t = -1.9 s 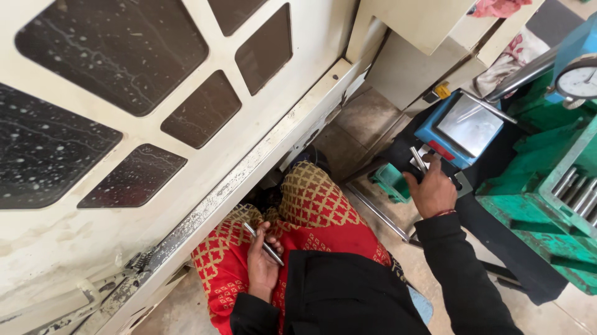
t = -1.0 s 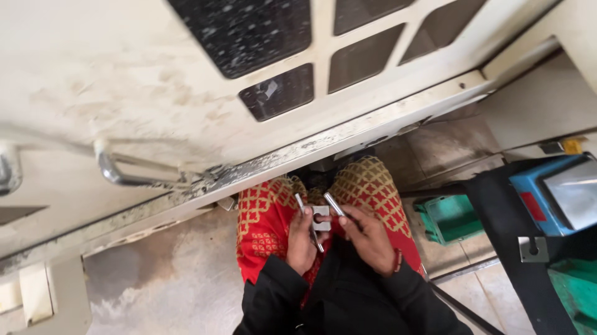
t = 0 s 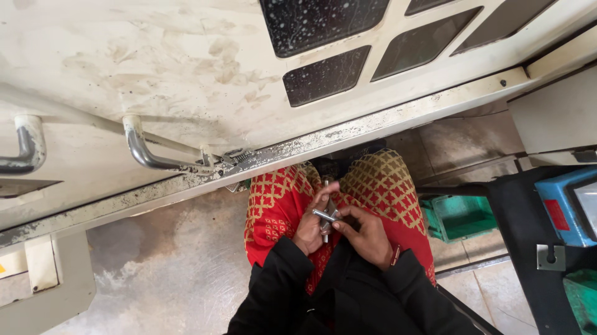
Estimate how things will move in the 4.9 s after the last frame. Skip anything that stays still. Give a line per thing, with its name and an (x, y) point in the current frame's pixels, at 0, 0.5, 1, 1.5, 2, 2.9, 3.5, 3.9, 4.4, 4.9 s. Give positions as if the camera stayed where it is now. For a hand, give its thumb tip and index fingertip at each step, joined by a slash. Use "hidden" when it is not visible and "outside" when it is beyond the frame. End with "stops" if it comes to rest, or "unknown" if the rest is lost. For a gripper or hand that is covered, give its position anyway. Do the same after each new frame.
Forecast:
shiny slotted metal gauge plate: (326, 223) (328, 220) (328, 222) (334, 215) (334, 213) (326, 218) (321, 220) (320, 213) (324, 208) (329, 214)
polished steel pin: (327, 217) (340, 212) (328, 217) (335, 222) (334, 221) (360, 196) (361, 199) (370, 197) (355, 201) (349, 202)
polished steel pin: (326, 210) (325, 211) (327, 211) (330, 199) (332, 198) (335, 235) (338, 213) (341, 196) (331, 203) (328, 210)
left hand: (324, 195)/(336, 187) (322, 194)/(332, 199) (323, 195)/(333, 206) (331, 195)/(338, 209) (332, 194)/(337, 210) (343, 207)/(341, 229) (319, 190)/(323, 212) (313, 188)/(328, 195) (322, 197)/(330, 194) (326, 196)/(336, 203)
right hand: (336, 225)/(337, 216) (339, 220)/(344, 209) (337, 221)/(335, 217) (324, 236)/(338, 226) (326, 237)/(336, 226) (351, 201)/(348, 204) (349, 212)/(353, 213) (361, 201)/(354, 196) (347, 213)/(341, 203) (337, 215)/(340, 214)

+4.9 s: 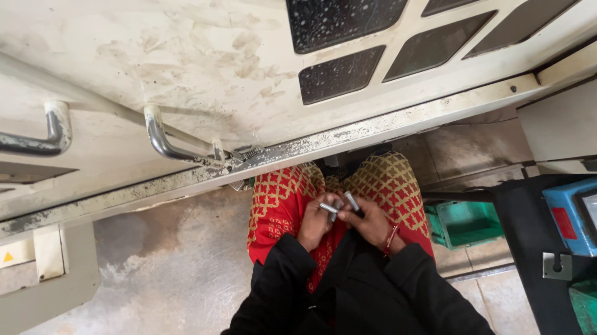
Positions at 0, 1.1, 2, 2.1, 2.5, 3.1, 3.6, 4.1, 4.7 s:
shiny slotted metal gauge plate: (332, 214) (329, 208) (329, 215) (329, 215) (328, 200) (335, 210) (335, 213) (335, 208) (335, 213)
polished steel pin: (353, 203) (353, 216) (341, 207) (341, 207) (344, 206) stops
polished steel pin: (331, 209) (352, 223) (331, 210) (331, 210) (339, 210) (340, 202) (337, 206) (335, 203) (333, 211)
right hand: (340, 215)/(343, 214) (334, 217)/(348, 219) (341, 215)/(341, 210) (341, 215)/(342, 211) (330, 217)/(342, 214) (347, 210)/(349, 199) (346, 212)/(346, 207) (346, 209)/(345, 202) (341, 216)/(343, 210)

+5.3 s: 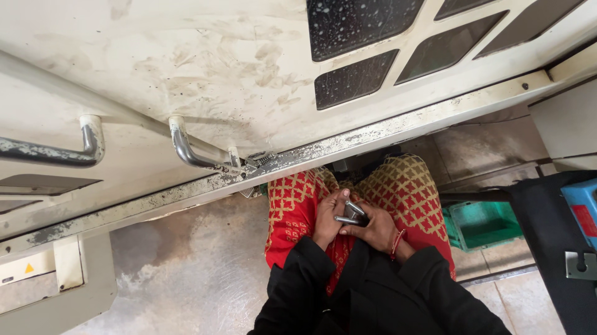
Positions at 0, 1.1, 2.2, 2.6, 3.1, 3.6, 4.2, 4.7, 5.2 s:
shiny slotted metal gauge plate: (348, 211) (347, 213) (335, 214) (331, 213) (333, 214) (365, 247) (385, 278) (349, 215) (338, 203)
polished steel pin: (355, 208) (360, 203) outside (578, 247) (469, 232) (374, 219) (413, 257) (501, 229) hidden
polished steel pin: (348, 221) (343, 211) outside (585, 257) (467, 237) (366, 220) (402, 259) (504, 236) hidden
left hand: (345, 190)/(348, 206) (342, 191)/(352, 203) (333, 195)/(339, 205) (330, 195)/(336, 201) (334, 195)/(338, 206) (383, 226)/(387, 210) (420, 266)/(426, 242) (351, 203)/(352, 196) (344, 204)/(347, 198)
right hand: (342, 233)/(350, 218) (352, 216)/(352, 205) (572, 228)/(585, 226) (570, 230)/(579, 228) (501, 207)/(498, 200) (370, 228)/(368, 222) (386, 251)/(384, 232) (505, 226)/(496, 219) outside

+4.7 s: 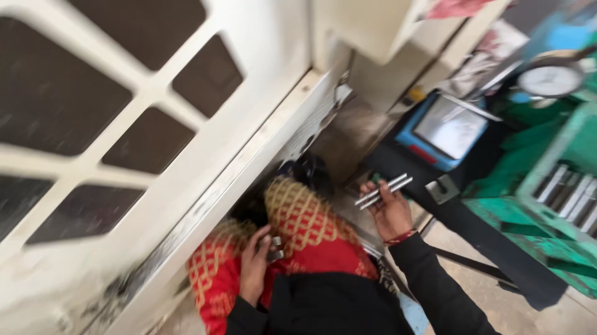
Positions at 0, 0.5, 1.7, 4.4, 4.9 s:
shiny slotted metal gauge plate: (275, 248) (269, 239) (270, 232) (415, 166) (415, 166)
left hand: (267, 239)/(269, 230) (273, 237)/(274, 229) (258, 228)/(267, 222) (250, 236)/(257, 231) (261, 245)/(270, 240)
right hand: (382, 185)/(374, 183) outside (562, 169)/(558, 176) unknown

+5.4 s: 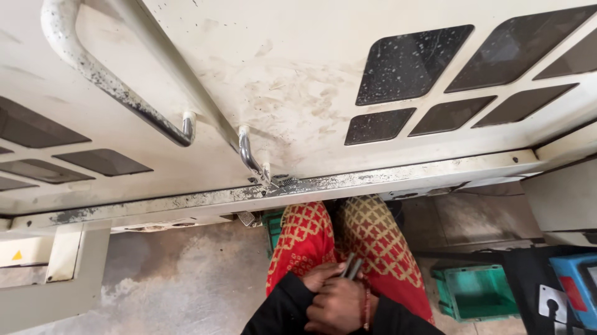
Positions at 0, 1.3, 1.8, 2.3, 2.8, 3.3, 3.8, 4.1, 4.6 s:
pair of dark steel pins: (352, 268) (328, 231) (326, 228) (323, 235) stops
left hand: (343, 261)/(358, 269) (328, 224)/(331, 213) (327, 226)/(329, 214) (320, 229)/(324, 222) (328, 232)/(330, 224) (326, 232)/(329, 224) (324, 234)/(325, 225) (326, 231)/(329, 224) (321, 225)/(329, 224)
right hand: (310, 327)/(320, 315) (339, 246)/(342, 239) (334, 253)/(339, 241) (329, 252)/(335, 241) (334, 254)/(340, 244) (331, 256)/(339, 243) (331, 256)/(338, 244) (334, 254)/(339, 243) (335, 251)/(340, 239)

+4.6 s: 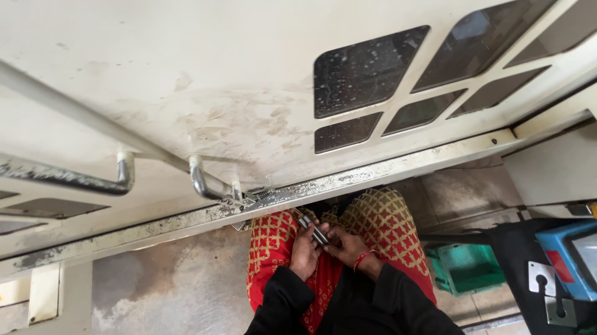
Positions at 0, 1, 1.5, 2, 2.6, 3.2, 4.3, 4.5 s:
left hand: (309, 224)/(317, 221) (313, 226)/(320, 219) (313, 226)/(320, 219) (314, 226)/(321, 219) (312, 226)/(318, 218) (315, 232)/(317, 223) stops

